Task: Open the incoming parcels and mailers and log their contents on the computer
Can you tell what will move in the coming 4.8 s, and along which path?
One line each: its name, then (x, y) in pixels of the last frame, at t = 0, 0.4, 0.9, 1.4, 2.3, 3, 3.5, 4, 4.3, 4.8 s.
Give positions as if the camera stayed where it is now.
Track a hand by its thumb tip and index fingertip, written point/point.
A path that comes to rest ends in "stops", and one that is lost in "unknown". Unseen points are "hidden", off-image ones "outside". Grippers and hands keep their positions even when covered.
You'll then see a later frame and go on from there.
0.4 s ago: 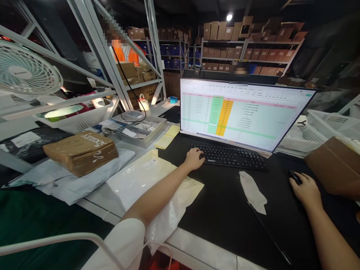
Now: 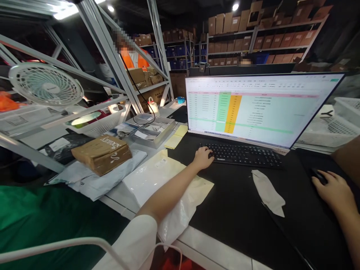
black computer mouse: (319, 177) (325, 177) (335, 181) (329, 175) (322, 177) (323, 176) (328, 177) (325, 177) (321, 176) (322, 177)
left hand: (213, 157)/(212, 153) (214, 154)/(214, 150) (182, 156)/(183, 147) (146, 193)/(140, 189) (146, 194)/(138, 188) (147, 194)/(140, 189) (141, 200)/(142, 196) (141, 199)/(140, 198) (139, 197)/(139, 197) (136, 197)/(140, 197)
right hand: (314, 175)/(317, 171) (318, 174)/(325, 170) (328, 173)/(359, 172) (318, 173)/(324, 166) (314, 174)/(318, 171) (314, 174)/(317, 170) (323, 176)/(329, 169) (325, 176)/(325, 170) (315, 175)/(319, 170) (315, 176)/(318, 171)

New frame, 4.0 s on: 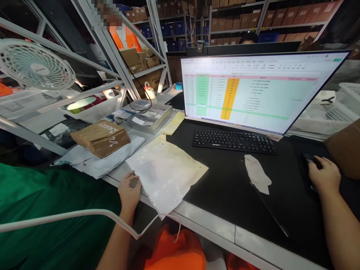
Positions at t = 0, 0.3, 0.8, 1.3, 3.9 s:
white and yellow padded mailer: (166, 172) (167, 171) (165, 172) (163, 175) (156, 158)
left hand: (139, 179)/(139, 178) (137, 177)/(138, 177) (135, 177)/(139, 177) (135, 177)/(138, 178) (144, 151)/(147, 155)
right hand: (312, 161)/(314, 156) (304, 160)/(308, 156) (303, 161)/(308, 157) (303, 161)/(308, 157) (346, 207)/(350, 203)

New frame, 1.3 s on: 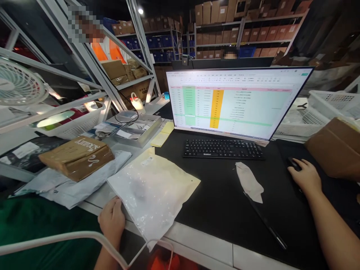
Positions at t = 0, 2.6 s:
white and yellow padded mailer: (153, 192) (142, 177)
left hand: (119, 200)/(123, 200) (129, 170)/(133, 173)
right hand: (290, 164)/(293, 160) (333, 208)/(336, 203)

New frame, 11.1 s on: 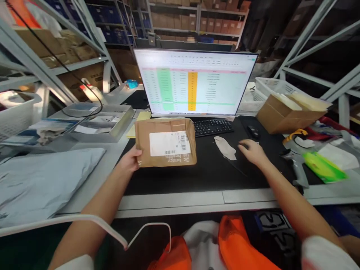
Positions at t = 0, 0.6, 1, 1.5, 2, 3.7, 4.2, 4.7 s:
small taped cardboard box: (166, 143) (178, 158) (181, 157) (183, 155) (182, 155) (149, 170) (146, 164) (150, 156)
thin black knife: (237, 167) (237, 167) (233, 166) (222, 162) (217, 158) (200, 149) (174, 165) (179, 150)
left hand: (146, 148)/(149, 137) (152, 147)/(158, 134) (154, 142)/(160, 138) (201, 157)/(198, 141) (200, 159)/(198, 144) (146, 178)/(136, 165) (124, 163)/(115, 153) (134, 161)/(123, 147)
right hand: (239, 144)/(238, 143) (217, 133)/(219, 129) (236, 168)/(238, 167) (227, 166)/(223, 161) (217, 161)/(212, 157) (199, 145)/(199, 145) (169, 143)/(173, 146) (175, 144)/(177, 147)

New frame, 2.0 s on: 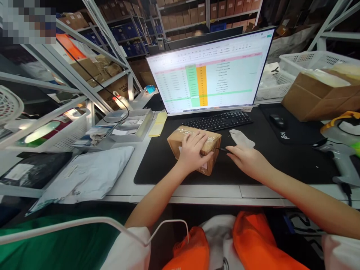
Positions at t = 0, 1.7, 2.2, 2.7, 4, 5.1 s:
small taped cardboard box: (195, 149) (166, 163) (164, 158) (167, 151) (171, 160) (170, 158)
thin black knife: (226, 150) (213, 141) (187, 156) (189, 143) (201, 160) (208, 137)
left hand: (212, 152)/(209, 138) (164, 169)/(156, 158) (146, 157)/(139, 149) (153, 155)/(145, 144) (191, 161)/(186, 157) (189, 162)/(185, 159)
right hand: (230, 154)/(225, 150) (211, 139)/(213, 139) (181, 138)/(186, 141) (186, 139)/(190, 142) (205, 161)/(203, 159) (213, 140)/(212, 140)

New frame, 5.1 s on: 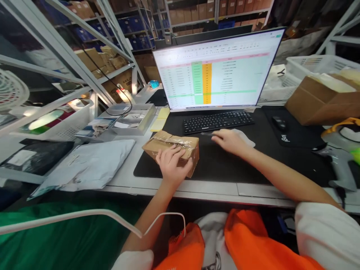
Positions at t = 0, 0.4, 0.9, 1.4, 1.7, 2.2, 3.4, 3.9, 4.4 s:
small taped cardboard box: (172, 153) (174, 153) (182, 163) (180, 169) (184, 163) (185, 161) (182, 166) (192, 167) (192, 162)
thin black knife: (209, 135) (214, 146) (188, 166) (175, 173) (180, 167) (249, 124) (231, 165) hidden hidden
left hand: (189, 159)/(186, 155) (163, 148)/(157, 139) (157, 164)/(154, 148) (172, 185)/(152, 155) (178, 181)/(154, 151) (175, 176)/(162, 155) (181, 145)/(180, 149) (196, 142)/(199, 146) (190, 144)/(191, 151)
right hand: (214, 138)/(213, 139) (215, 150)/(211, 146) (194, 171)/(186, 162) (184, 181)/(178, 170) (187, 175)/(183, 163) (245, 132)/(246, 129) (194, 167)/(182, 163) (195, 163)/(184, 157) unknown

